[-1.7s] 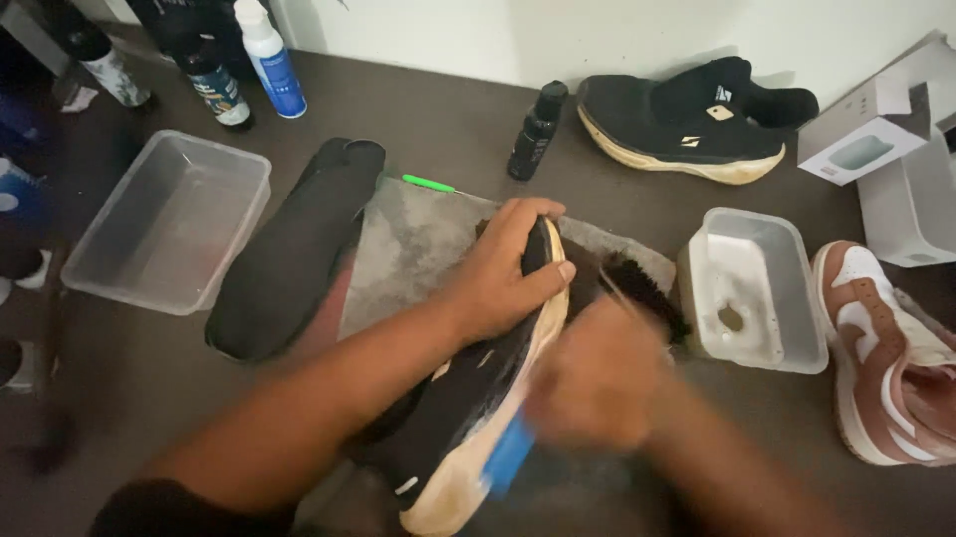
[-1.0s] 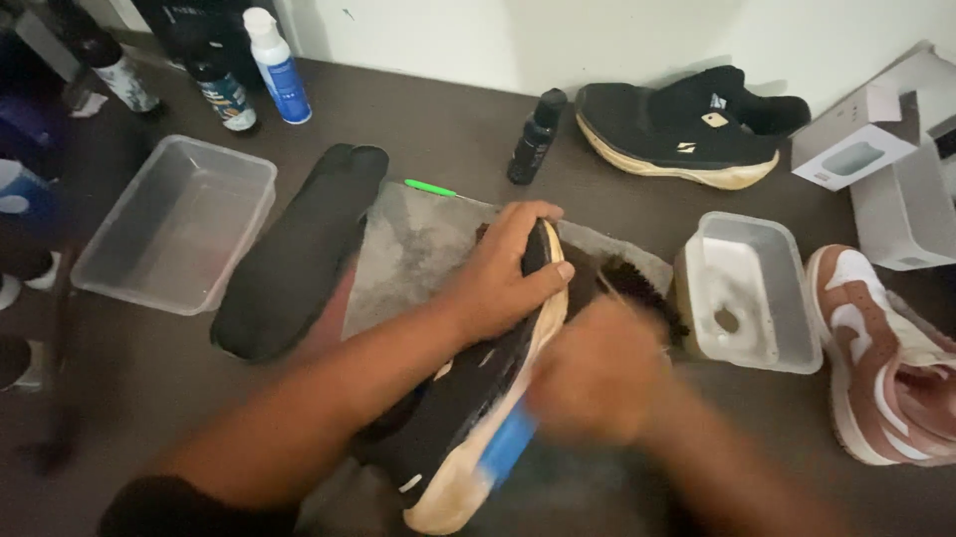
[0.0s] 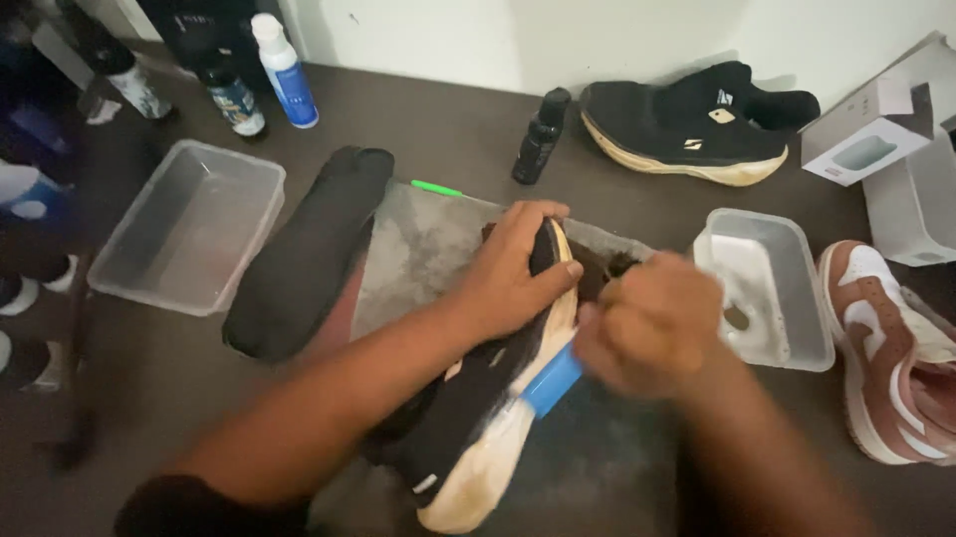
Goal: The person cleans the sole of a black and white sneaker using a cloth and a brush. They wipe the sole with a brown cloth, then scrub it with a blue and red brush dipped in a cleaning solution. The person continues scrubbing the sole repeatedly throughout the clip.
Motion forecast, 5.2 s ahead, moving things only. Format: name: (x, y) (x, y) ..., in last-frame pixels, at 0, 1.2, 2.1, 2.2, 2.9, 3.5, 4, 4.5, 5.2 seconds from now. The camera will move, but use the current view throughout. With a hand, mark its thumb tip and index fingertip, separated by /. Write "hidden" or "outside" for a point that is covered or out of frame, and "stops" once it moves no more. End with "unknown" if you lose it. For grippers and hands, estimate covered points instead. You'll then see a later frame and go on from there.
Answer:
blue scrubbing brush: (551, 382) (528, 427) (561, 375) (567, 346) (584, 331) (552, 396) (565, 358) (511, 472) (512, 471)
right hand: (573, 320)/(612, 352) (552, 350)/(591, 375) (618, 263)/(642, 297) (572, 310)/(603, 335) (621, 262)/(655, 293) (634, 310)/(655, 319) (588, 295)/(617, 329) (519, 380)/(549, 405) (612, 361)/(598, 360)

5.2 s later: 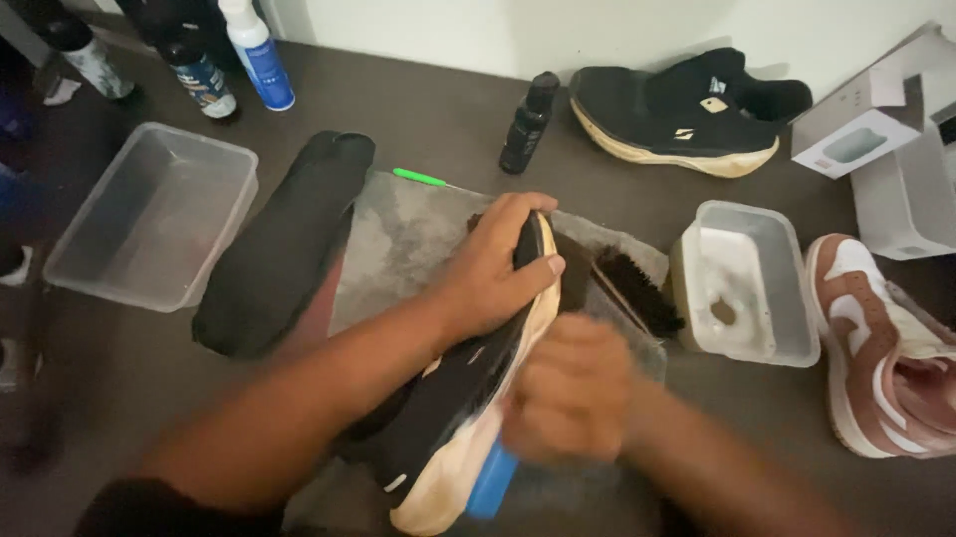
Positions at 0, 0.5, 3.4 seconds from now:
blue scrubbing brush: (491, 479) (515, 429) (475, 490)
right hand: (597, 363)/(584, 361) (537, 357)/(555, 386) (634, 319)/(607, 330)

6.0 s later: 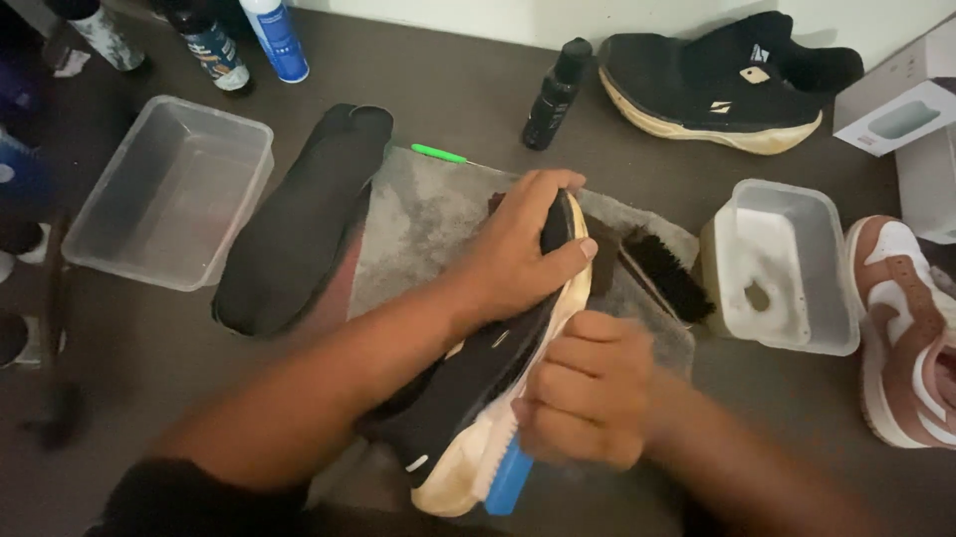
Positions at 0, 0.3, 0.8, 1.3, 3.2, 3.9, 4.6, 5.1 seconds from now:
blue scrubbing brush: (505, 471) (545, 394) (504, 478) (552, 403) (518, 452) (538, 410) (516, 469) (567, 358)
right hand: (545, 395)/(574, 418) (556, 337)/(591, 362) (515, 397)/(558, 424) (580, 338)/(629, 364) (540, 379)/(560, 398) (578, 323)/(595, 332) (562, 363)/(589, 378) (585, 291)/(606, 319)

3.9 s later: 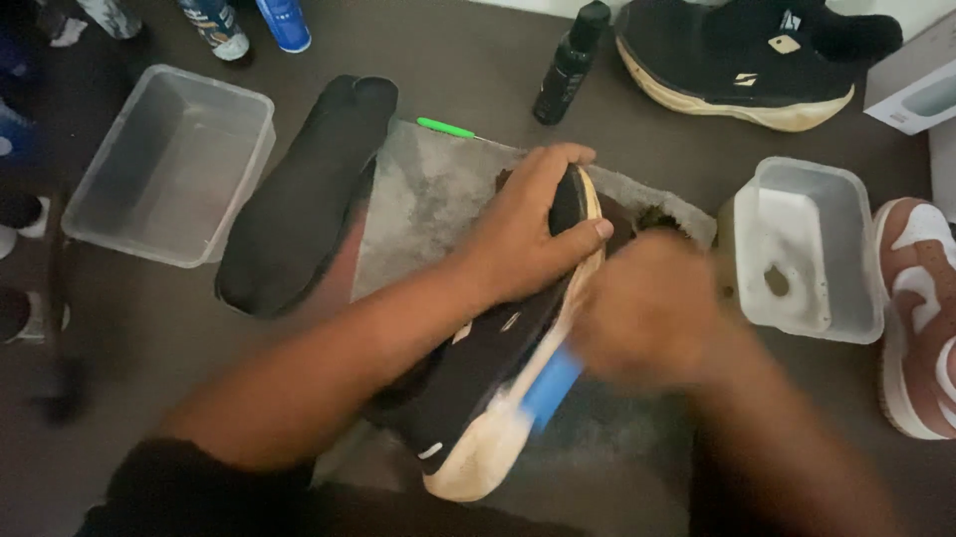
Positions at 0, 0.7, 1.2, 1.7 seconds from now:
blue scrubbing brush: (550, 386) (526, 445) (581, 334) (576, 312)
right hand: (593, 298)/(611, 308) (576, 339)/(603, 355) (602, 264)/(623, 294) (623, 243)/(640, 276)

